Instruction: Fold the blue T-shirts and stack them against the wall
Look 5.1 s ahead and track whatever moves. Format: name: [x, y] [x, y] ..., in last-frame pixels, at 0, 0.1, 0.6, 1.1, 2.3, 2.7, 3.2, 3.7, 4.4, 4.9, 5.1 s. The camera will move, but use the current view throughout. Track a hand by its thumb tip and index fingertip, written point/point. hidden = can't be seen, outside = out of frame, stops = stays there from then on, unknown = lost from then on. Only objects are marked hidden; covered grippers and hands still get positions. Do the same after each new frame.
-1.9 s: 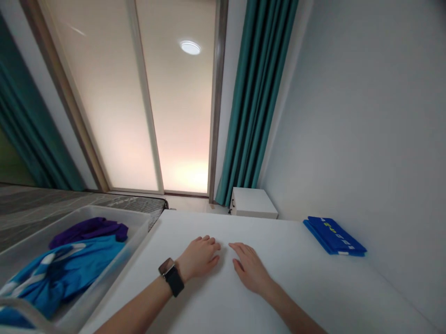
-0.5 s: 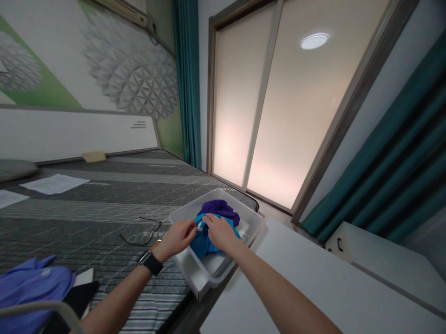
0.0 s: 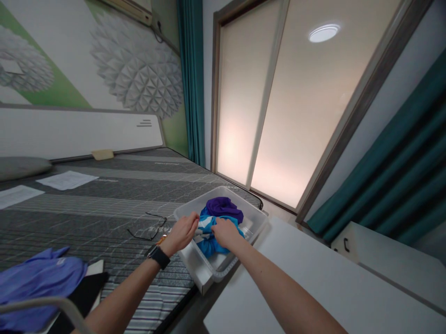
light blue T-shirt with printed logos: [208, 234] [207, 234] [210, 243] [254, 214] outside outside outside outside outside outside outside
left hand: [197, 220]/[199, 224] [198, 221]/[199, 225] [198, 221]/[199, 223] [198, 219]/[200, 219] [368, 295]/[363, 277] outside outside/[376, 331] [321, 276]/[323, 279] [330, 283]/[329, 271] [361, 315]/[362, 300] [355, 307]/[356, 299]
right hand: [215, 231]/[213, 235] [214, 228]/[210, 227] [219, 242]/[214, 241] [276, 213]/[277, 213] outside/[420, 330] outside outside outside outside outside outside/[378, 331]

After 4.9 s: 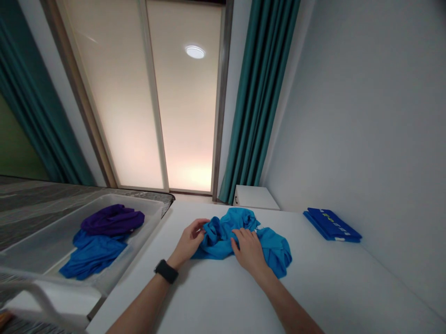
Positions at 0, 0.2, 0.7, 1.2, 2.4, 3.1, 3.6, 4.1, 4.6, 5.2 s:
light blue T-shirt with printed logos: [236, 236] [240, 237] [229, 234] [231, 235] [240, 250] [238, 247] [241, 239] [239, 223] [235, 211] [230, 212]
left hand: [207, 230]/[210, 222] [205, 228]/[208, 224] [194, 220]/[193, 220] [190, 216]/[191, 223] [226, 254]/[231, 246] [221, 242]/[218, 244] [212, 241]/[214, 244] [215, 243]/[222, 228] [211, 207]/[213, 209] [194, 202]/[197, 204]
right hand: [233, 238]/[232, 232] [221, 240]/[226, 234] [241, 205]/[240, 210] [250, 212]/[248, 215] [249, 244]/[251, 239] [238, 252]/[235, 248] [236, 253]/[230, 254] [240, 227]/[237, 227] [234, 210]/[234, 202] [222, 228]/[214, 224]

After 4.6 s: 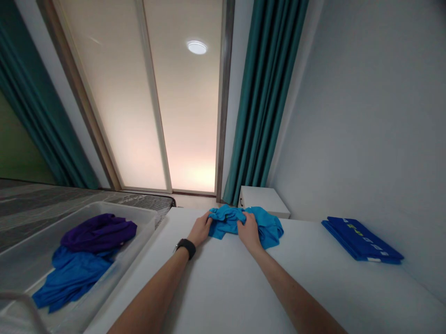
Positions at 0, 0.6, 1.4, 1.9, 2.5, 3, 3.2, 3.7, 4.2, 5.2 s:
light blue T-shirt with printed logos: [240, 223] [235, 224] [232, 221] [243, 203] [246, 207] [259, 216] [264, 227] [249, 219] [230, 207] [238, 262]
left hand: [212, 217]/[215, 220] [192, 212]/[196, 213] [225, 238]/[225, 242] [214, 203]/[217, 200] [220, 201]/[217, 210] [224, 216]/[222, 219] [235, 242]/[232, 238] [211, 201]/[212, 204] [198, 206]/[202, 200] [192, 275]/[200, 266]
right hand: [240, 221]/[239, 212] [226, 244]/[216, 238] [246, 221]/[237, 210] [268, 200]/[260, 189] [273, 203]/[269, 203] [292, 212]/[285, 212] [304, 217]/[295, 222] [278, 218]/[271, 218] [268, 211]/[260, 208] [292, 307]/[272, 285]

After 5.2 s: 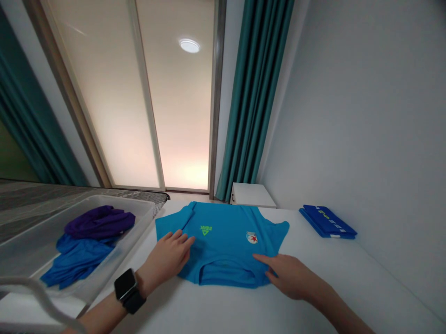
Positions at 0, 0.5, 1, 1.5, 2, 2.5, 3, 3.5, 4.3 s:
light blue T-shirt with printed logos: [226, 239] [224, 237] [224, 244] [225, 258] [227, 256] [225, 259] [227, 258] [229, 254] [227, 254]
left hand: [188, 249]/[194, 244] [207, 251]/[210, 233] [209, 259]/[207, 237] [205, 279]/[206, 251] [202, 262]/[203, 241] [209, 254]/[210, 235] [191, 216]/[192, 209] [197, 207]/[195, 201] [192, 209]/[194, 205]
right hand: [266, 268]/[252, 255] [243, 247]/[240, 232] unknown

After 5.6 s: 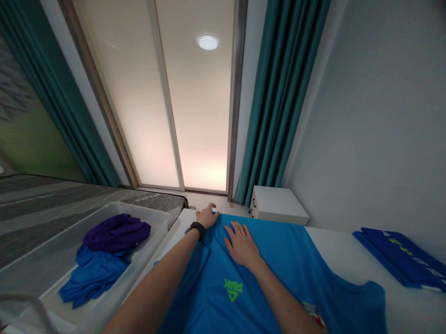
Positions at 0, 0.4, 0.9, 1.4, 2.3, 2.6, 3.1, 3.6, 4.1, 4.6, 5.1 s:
light blue T-shirt with printed logos: [258, 283] [260, 281] [262, 286] [261, 289] [255, 281] [255, 282] [252, 290] [250, 293] [251, 286] [255, 277] [254, 277]
left hand: [218, 212]/[216, 208] [204, 210]/[207, 210] [215, 239]/[214, 227] [187, 241]/[190, 238] [201, 255]/[202, 240] [205, 255]/[204, 238] [221, 266]/[221, 243] [220, 263]/[220, 243] [265, 243]/[268, 230] [277, 237]/[279, 229] [278, 238]/[278, 230]
right hand: [226, 237]/[226, 226] [226, 237]/[224, 227] [229, 239]/[231, 226] [227, 231]/[227, 221] [206, 221]/[207, 212] [210, 224]/[212, 214] [229, 251]/[228, 235] [261, 267]/[259, 247] [275, 265]/[272, 249] [281, 262]/[278, 246] [288, 247]/[285, 232]

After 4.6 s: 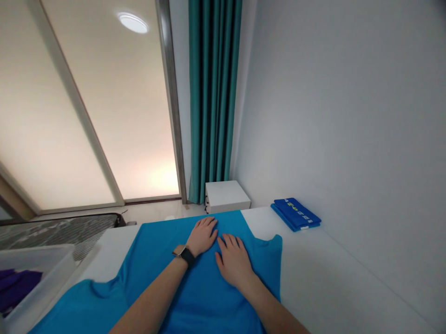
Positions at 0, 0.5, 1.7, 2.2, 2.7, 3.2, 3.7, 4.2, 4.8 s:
light blue T-shirt with printed logos: [195, 276] [195, 276] [198, 274] [200, 274] [198, 275] [198, 279] [198, 281] [199, 285] [196, 294]
left hand: [216, 229]/[218, 221] [216, 230]/[218, 222] [207, 224]/[203, 215] [206, 225]/[201, 215] [206, 225]/[201, 215] [191, 225]/[184, 215] [168, 229]/[161, 220] [175, 235]/[171, 225] [192, 250]/[189, 236]
right hand: [216, 251]/[216, 237] [223, 235]/[222, 222] [235, 222]/[240, 212] [234, 220]/[239, 210] [217, 229]/[222, 217] [217, 229]/[222, 217] [218, 230]/[223, 217] [218, 229]/[222, 217] [221, 257]/[221, 241]

